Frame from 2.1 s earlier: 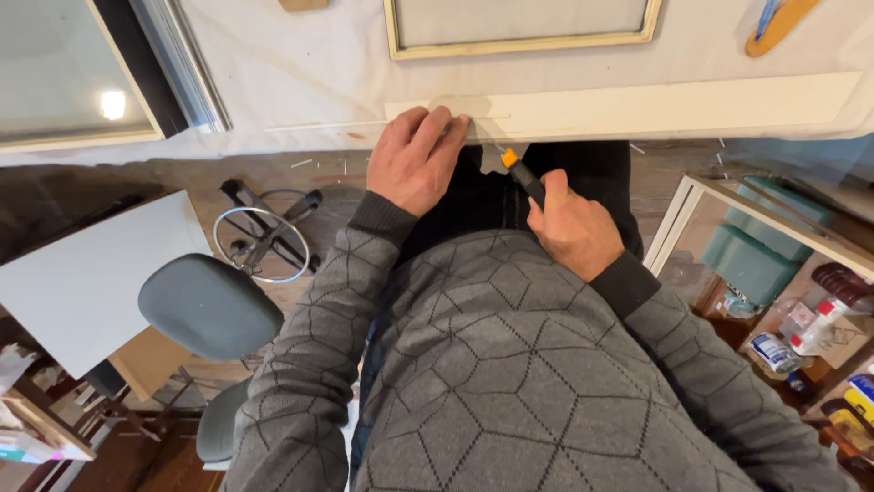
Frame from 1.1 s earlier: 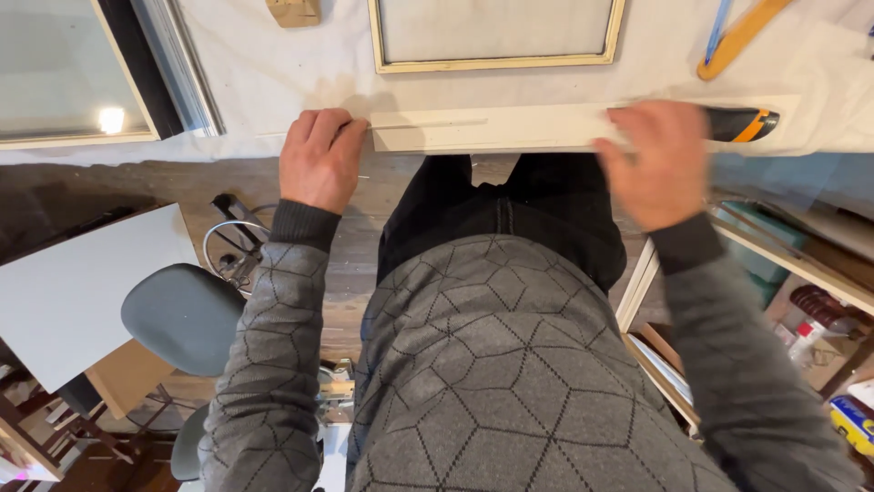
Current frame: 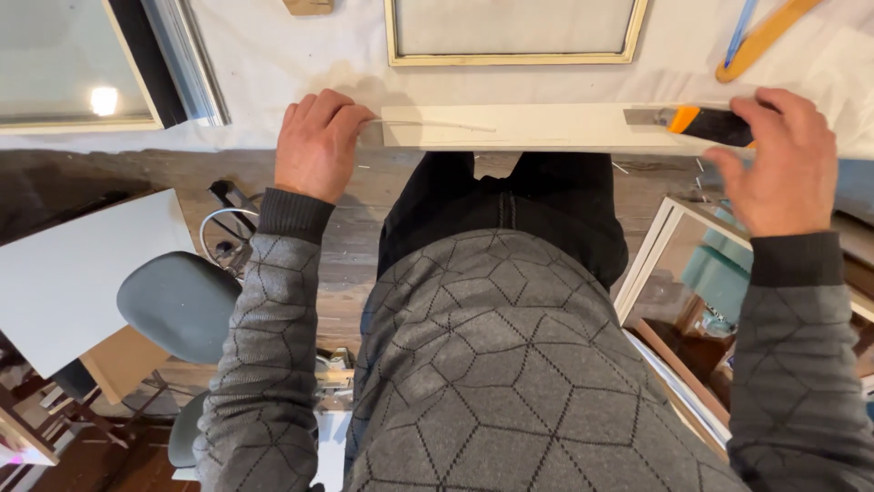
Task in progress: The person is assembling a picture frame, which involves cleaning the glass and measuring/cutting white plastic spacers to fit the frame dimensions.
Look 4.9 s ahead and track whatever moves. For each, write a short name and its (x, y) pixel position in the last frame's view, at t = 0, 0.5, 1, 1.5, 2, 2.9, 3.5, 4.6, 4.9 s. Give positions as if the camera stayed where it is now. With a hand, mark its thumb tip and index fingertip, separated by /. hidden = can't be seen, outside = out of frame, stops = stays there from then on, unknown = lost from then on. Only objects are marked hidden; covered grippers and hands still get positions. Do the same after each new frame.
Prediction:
orange and black utility knife: (710, 124) (626, 173) (536, 187) (543, 184) (537, 185) (523, 187) (524, 190) (514, 184) (528, 194)
left hand: (361, 128)/(367, 120) (363, 127)/(376, 116) (433, 157)/(448, 124) (438, 125)/(439, 121) (435, 151)/(445, 131) (453, 155)/(467, 122) stops
right hand: (710, 158)/(741, 119) (623, 187)/(639, 161) (534, 211)/(540, 165) (539, 204)/(550, 161) (535, 207)/(543, 161) (530, 212)/(521, 167) (528, 215)/(523, 168) (520, 220)/(515, 174) (538, 222)/(536, 176)

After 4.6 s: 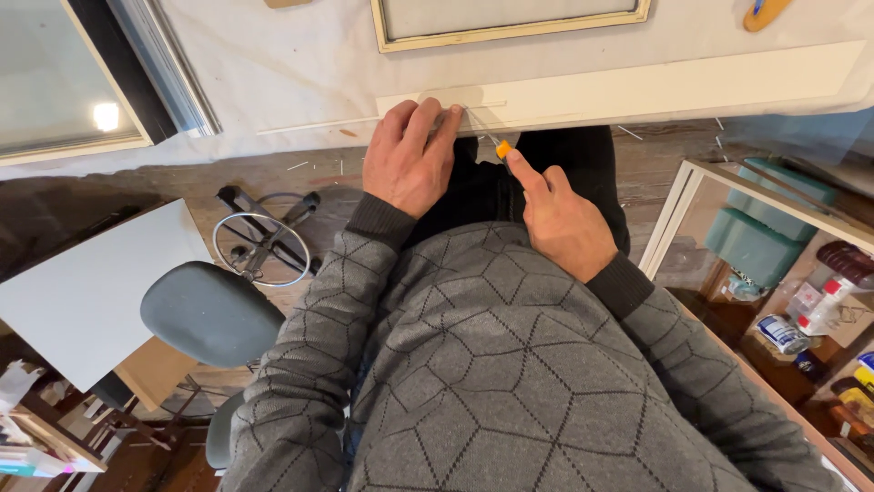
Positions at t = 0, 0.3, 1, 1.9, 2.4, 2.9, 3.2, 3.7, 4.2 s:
orange and black utility knife: (516, 165) (531, 174) (680, 84) (653, 102) stops
thin white plastic spacer strip: (378, 119) (380, 114) (370, 119) (521, 43) (493, 50) (492, 51) (494, 50) (514, 64) hidden
picture frame with glass: (512, 15) (512, 15) (512, 15) (512, 15) (512, 15) (512, 15) (512, 15) outside outside
left hand: (444, 142)/(457, 103) (444, 138)/(457, 102) (349, 128)/(353, 116) (319, 117)/(318, 108) (382, 83)/(373, 57) (381, 75)/(377, 65) (382, 76)/(375, 61) unknown
right hand: (526, 203)/(515, 154) (544, 204)/(538, 156) (673, 117)/(690, 61) (651, 35)/(645, 48) (611, 25)/(612, 35) (643, 8)/(650, 8) (622, 45)/(629, 37) (531, 82)/(501, 88) outside

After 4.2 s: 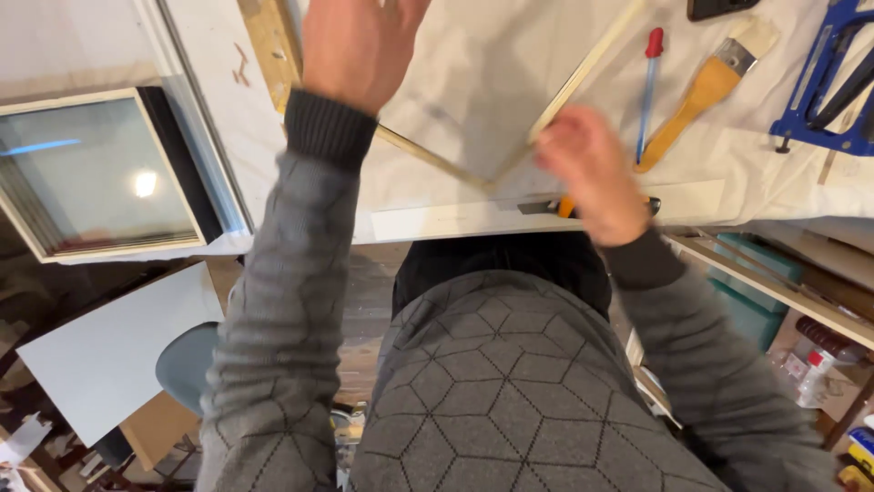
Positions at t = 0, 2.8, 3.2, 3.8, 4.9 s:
thin white plastic spacer strip: hidden hidden hidden (383, 150) (486, 158)
picture frame with glass: (478, 68) (490, 100) stops
left hand: outside (278, 127)/(261, 130) (279, 136)/(262, 140) (294, 180)/(300, 169) (365, 185)/(344, 169)

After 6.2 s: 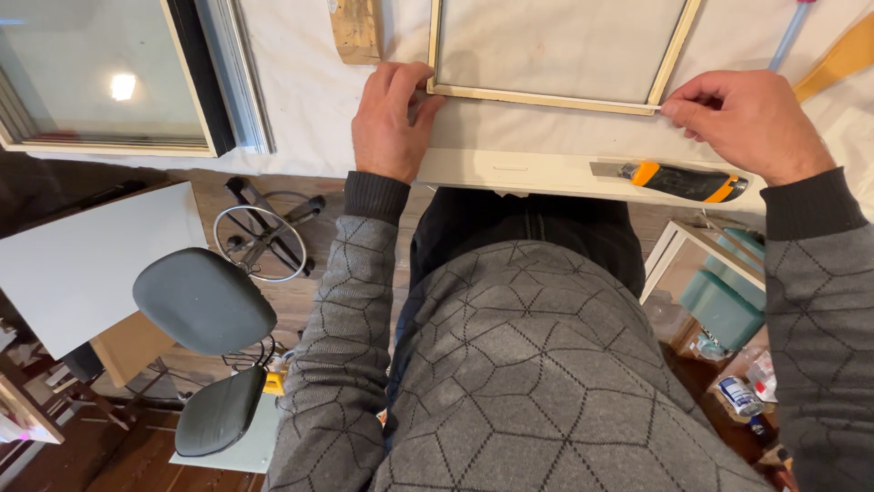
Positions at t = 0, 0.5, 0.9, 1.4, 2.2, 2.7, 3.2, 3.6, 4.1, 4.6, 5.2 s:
thin white plastic spacer strip: (553, 100) (558, 100) (532, 104) (542, 107) (545, 102) stops
blue pen with red topper: (788, 36) (788, 36) (788, 36) (728, 105) (695, 160) (689, 153) (687, 152) (686, 151) (692, 152) (705, 89) (702, 87)
left hand: (439, 101)/(428, 74) (451, 100)/(447, 90) (620, 130)/(633, 106) (634, 124)/(638, 111) stops
right hand: (670, 106)/(671, 104) (664, 109)/(668, 107) (652, 114)/(662, 107) (732, 88)/(750, 97) (658, 136)/(672, 132) (654, 124)/(672, 125) (651, 123)/(668, 124) (651, 124)/(668, 124) (655, 124)/(670, 125) (679, 102)/(674, 102) (667, 104)/(668, 102)

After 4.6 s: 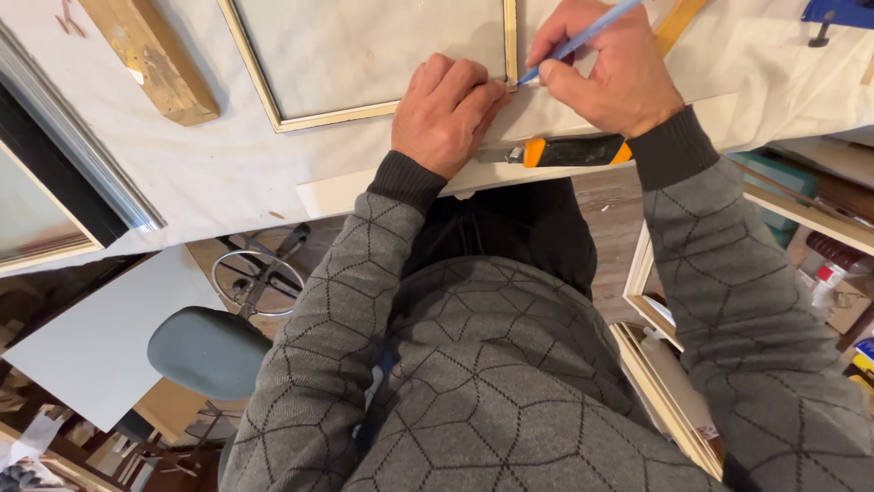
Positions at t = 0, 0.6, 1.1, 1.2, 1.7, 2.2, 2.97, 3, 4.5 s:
orange and black utility knife: (563, 152) (563, 152) (563, 152) (563, 152) (563, 152) (563, 152) (563, 152) (547, 179) (539, 281)
thin white plastic spacer strip: (393, 108) (393, 106) (392, 106) (392, 105) (391, 106) (392, 105) (325, 221) (314, 225) (241, 275)
blue pen with red topper: (586, 36) (581, 34) (579, 37) (582, 34) (574, 36) (544, 42) (639, 74) stops
left hand: (506, 96)/(498, 84) (506, 97)/(500, 84) (506, 98)/(500, 84) (506, 98)/(499, 84) (504, 97)/(498, 85) (504, 97)/(496, 86) (416, 219)/(429, 199) (404, 222)/(416, 202) (290, 238)/(283, 233)
right hand: (553, 63)/(549, 65) (541, 69)/(542, 66) (539, 69)/(541, 66) (539, 69)/(540, 66) (546, 65)/(547, 66) (547, 72)/(564, 65) (564, 154)/(582, 118) (553, 172)/(570, 130) (529, 271)/(548, 253)

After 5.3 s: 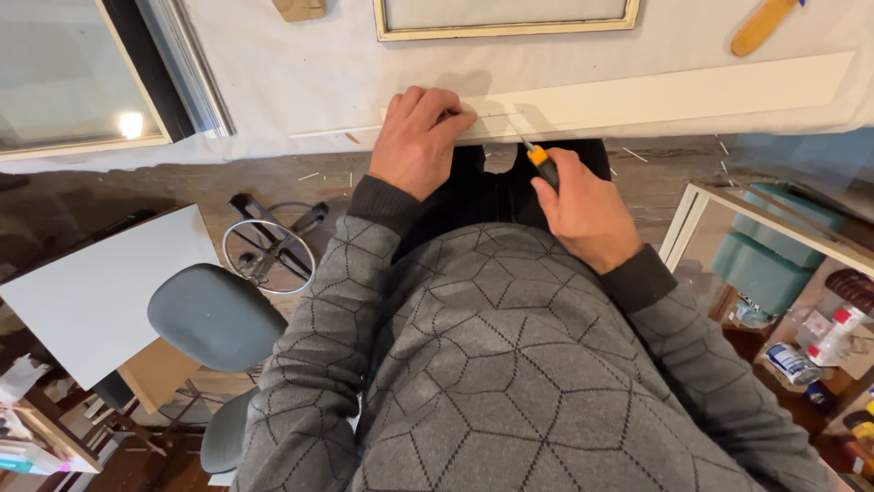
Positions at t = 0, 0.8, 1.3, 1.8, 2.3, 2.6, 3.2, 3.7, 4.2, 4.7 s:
orange and black utility knife: (549, 172) (530, 157) (531, 158) (534, 158) (531, 157) (530, 158) (536, 156) (539, 161) (623, 102) (647, 63)
thin white plastic spacer strip: (388, 126) (398, 120) (400, 121) (399, 121) (397, 121) (397, 123) (399, 122) (387, 124) (379, 112) (407, 109)
left hand: (451, 134)/(469, 116) (457, 139)/(476, 112) (457, 140)/(475, 113) (458, 139)/(476, 112) (458, 135)/(473, 114) (458, 136)/(473, 115) (461, 142)/(474, 112) (462, 141)/(474, 109) (443, 134)/(456, 108) (368, 124)/(368, 110)
right hand: (537, 184)/(551, 153) (524, 174)/(537, 144) (525, 173)/(549, 155) (528, 173)/(548, 151) (528, 173)/(546, 152) (529, 175)/(546, 153) (529, 174)/(553, 152) (533, 176)/(558, 155) (610, 132)/(622, 88) (523, 120)/(527, 89)

